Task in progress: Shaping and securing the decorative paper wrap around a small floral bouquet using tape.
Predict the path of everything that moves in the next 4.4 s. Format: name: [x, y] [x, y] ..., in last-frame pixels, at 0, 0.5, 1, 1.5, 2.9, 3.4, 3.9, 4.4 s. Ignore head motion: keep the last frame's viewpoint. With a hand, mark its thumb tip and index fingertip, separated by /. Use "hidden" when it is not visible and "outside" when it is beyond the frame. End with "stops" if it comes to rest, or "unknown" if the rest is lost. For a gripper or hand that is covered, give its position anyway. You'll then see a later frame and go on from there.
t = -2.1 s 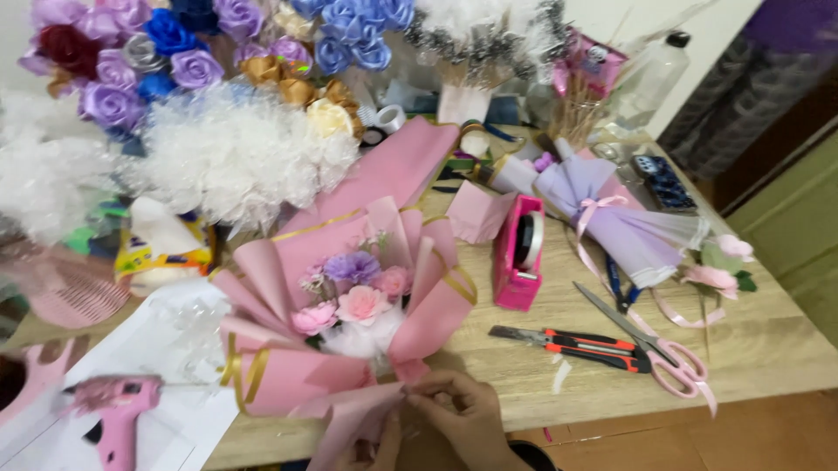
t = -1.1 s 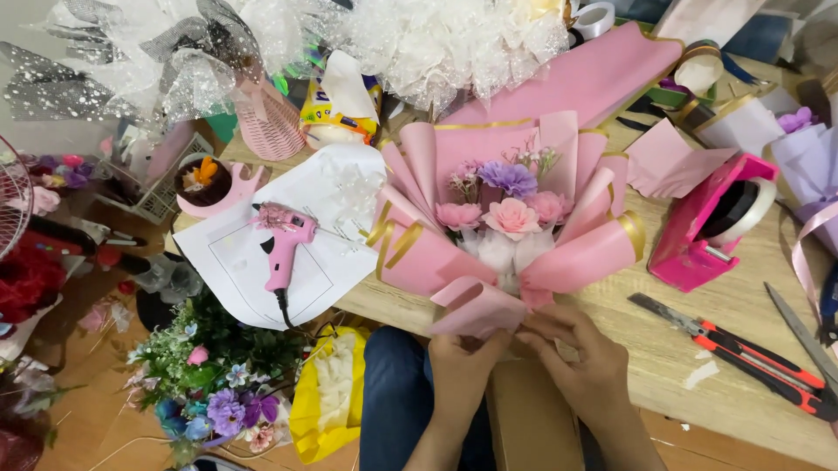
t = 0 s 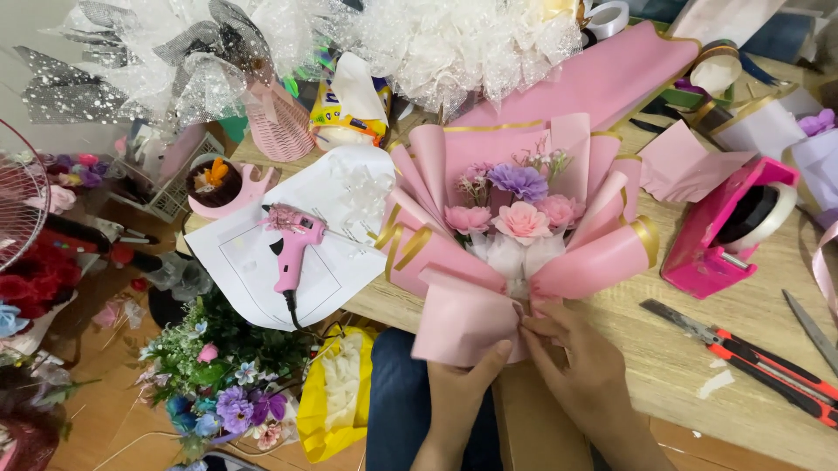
small folded pink paper piece: [467, 323] [469, 331] [473, 327] [502, 286] [477, 302] [478, 276] [472, 273] [471, 272]
left hand: [507, 343]/[487, 312] [507, 336]/[486, 314] [481, 331]/[469, 311] [521, 338]/[478, 307] [474, 337]/[480, 327] [521, 361]/[509, 338] [526, 374]/[499, 317] [508, 362]/[495, 316]
right hand: [526, 340]/[541, 307] [523, 340]/[528, 316] [530, 336]/[538, 315] [541, 312]/[549, 303] [536, 336]/[531, 325] [527, 310]/[527, 298] [519, 300]/[516, 301] [516, 307]/[511, 301]

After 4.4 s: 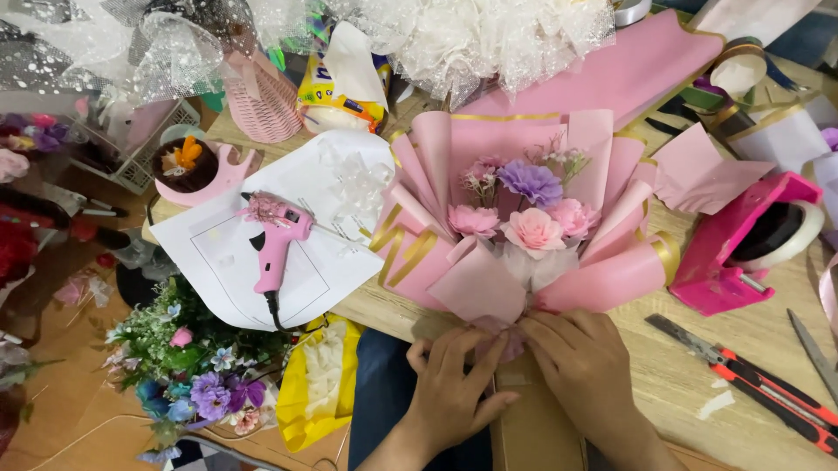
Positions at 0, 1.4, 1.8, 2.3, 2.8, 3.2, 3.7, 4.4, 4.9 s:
pink-wrapped flower bouquet with cardboard base: [529, 246] [529, 246] [529, 246] [529, 246] [529, 246] [529, 246] [532, 268] [537, 258] [487, 299]
small folded pink paper piece: [479, 288] [487, 302] [489, 297] [490, 298] [485, 292] [479, 297] [480, 333] outside [720, 192]
left hand: [518, 394]/[504, 339] [497, 350]/[464, 334] [486, 338]/[487, 339] [470, 320]/[481, 329] [477, 360]/[411, 330] [491, 369]/[419, 340] [521, 426]/[452, 374] [507, 422]/[449, 356] outside/[431, 391]
right hand: [527, 329]/[522, 322] [528, 334]/[526, 334] [522, 341]/[525, 332] [515, 338]/[523, 335] [516, 328]/[520, 332] [527, 328]/[521, 346] [522, 365]/[515, 358] [803, 278]/[811, 272] [666, 409]/[670, 392]

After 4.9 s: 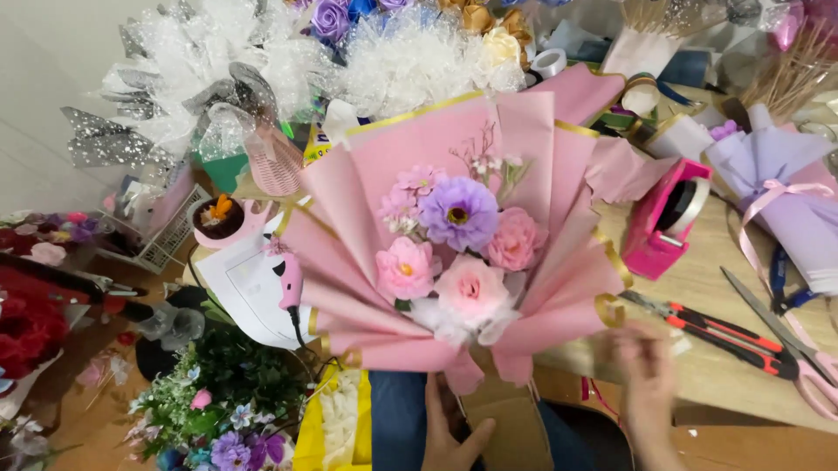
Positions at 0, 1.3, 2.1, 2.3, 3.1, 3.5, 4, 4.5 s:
pink-wrapped flower bouquet with cardboard base: [469, 281] [579, 365] [538, 358] [538, 358] [528, 336] [532, 327] stops
left hand: [489, 419]/[434, 365] [551, 431]/[524, 380] [424, 404]/[387, 374] [434, 384]/[416, 366] [454, 372]/[412, 347] [474, 407]/[465, 393] [467, 400]/[474, 403] [480, 402]/[480, 395]
right hand: [623, 343]/[625, 331] outside/[529, 468] [703, 409]/[701, 391] [683, 400]/[684, 382] [622, 345]/[625, 341] [575, 456]/[588, 444] outside/[545, 437] outside/[553, 451]

